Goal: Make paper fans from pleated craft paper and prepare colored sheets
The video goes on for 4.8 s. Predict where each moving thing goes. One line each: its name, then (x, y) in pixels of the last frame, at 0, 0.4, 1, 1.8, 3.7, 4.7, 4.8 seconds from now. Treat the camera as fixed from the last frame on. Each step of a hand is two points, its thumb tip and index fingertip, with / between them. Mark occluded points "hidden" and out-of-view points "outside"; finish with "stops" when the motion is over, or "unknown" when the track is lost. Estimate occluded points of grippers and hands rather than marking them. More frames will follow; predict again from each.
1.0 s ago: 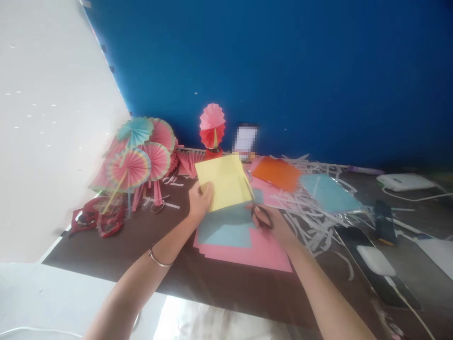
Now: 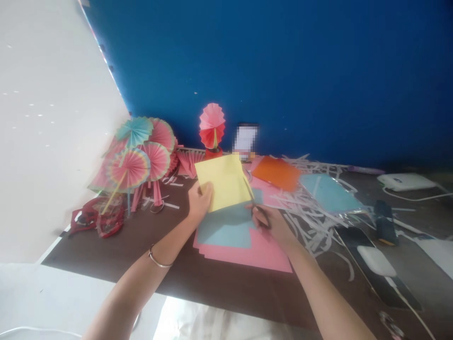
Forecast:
yellow paper sheet: (223, 182) (223, 182) (223, 182) (224, 182) (237, 193) stops
black-handled scissors: (255, 206) (254, 205) (254, 205) (254, 206) hidden (264, 200) (263, 200)
left hand: (211, 183)/(211, 186) (211, 183)/(212, 184) (211, 183)/(211, 184) (211, 183)/(211, 184) (224, 193)/(224, 195) stops

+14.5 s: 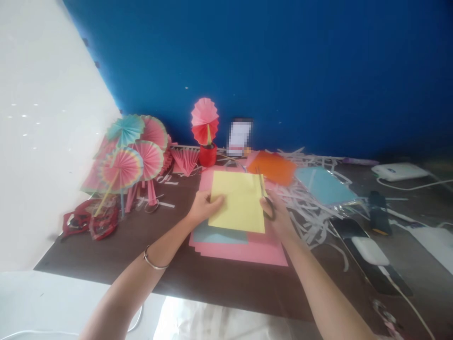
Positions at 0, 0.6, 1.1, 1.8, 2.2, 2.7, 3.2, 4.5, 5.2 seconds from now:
yellow paper sheet: (238, 201) (237, 200) (231, 195) (213, 176) (215, 178) stops
black-handled scissors: (265, 196) (264, 197) (276, 192) (285, 197) (254, 208) (253, 205) stops
left hand: (223, 197)/(221, 202) (223, 197)/(220, 202) (218, 193)/(216, 198) (204, 180)/(203, 180) stops
right hand: (259, 196)/(255, 191) (259, 195)/(256, 192) (269, 191)/(272, 194) (277, 194)/(275, 196) (248, 207)/(247, 213) stops

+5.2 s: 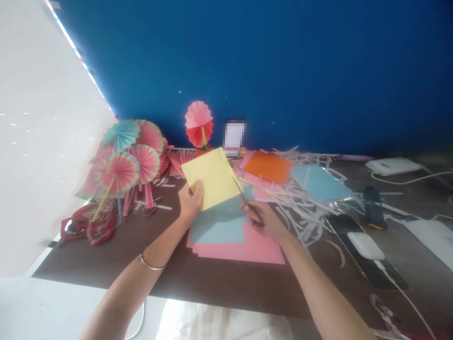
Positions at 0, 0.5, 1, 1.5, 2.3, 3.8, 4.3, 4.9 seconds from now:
yellow paper sheet: (212, 178) (212, 178) (211, 178) (212, 178) (213, 179) (223, 187) stops
left hand: (201, 182)/(202, 183) (201, 182)/(201, 182) (201, 182)/(201, 182) (201, 183)/(201, 182) (200, 182)/(201, 183) (211, 188)/(211, 191) stops
right hand: (244, 204)/(241, 211) (243, 205)/(242, 212) (243, 205)/(243, 212) (242, 207)/(244, 214) (241, 209)/(245, 215) (245, 203)/(253, 216) stops

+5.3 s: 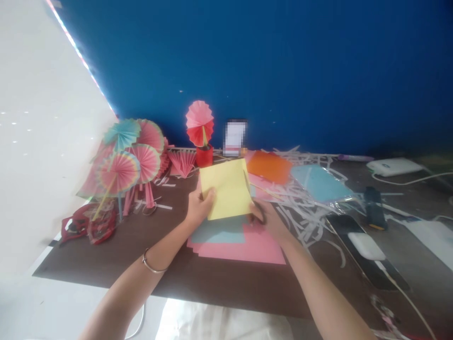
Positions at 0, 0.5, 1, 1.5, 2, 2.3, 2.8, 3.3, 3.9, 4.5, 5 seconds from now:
yellow paper sheet: (226, 189) (226, 189) (227, 191) (228, 192) (229, 193) (229, 194) (231, 194) (231, 195) stops
left hand: (214, 190)/(214, 190) (214, 190)/(215, 191) (215, 191)/(215, 194) (216, 193)/(216, 195) (217, 193)/(217, 196) (217, 193)/(217, 196) (218, 194)/(218, 196) (219, 194)/(218, 196) stops
right hand: (248, 203)/(250, 214) (247, 203)/(251, 214) (249, 203)/(250, 213) (249, 202)/(246, 210) (249, 203)/(240, 199) stops

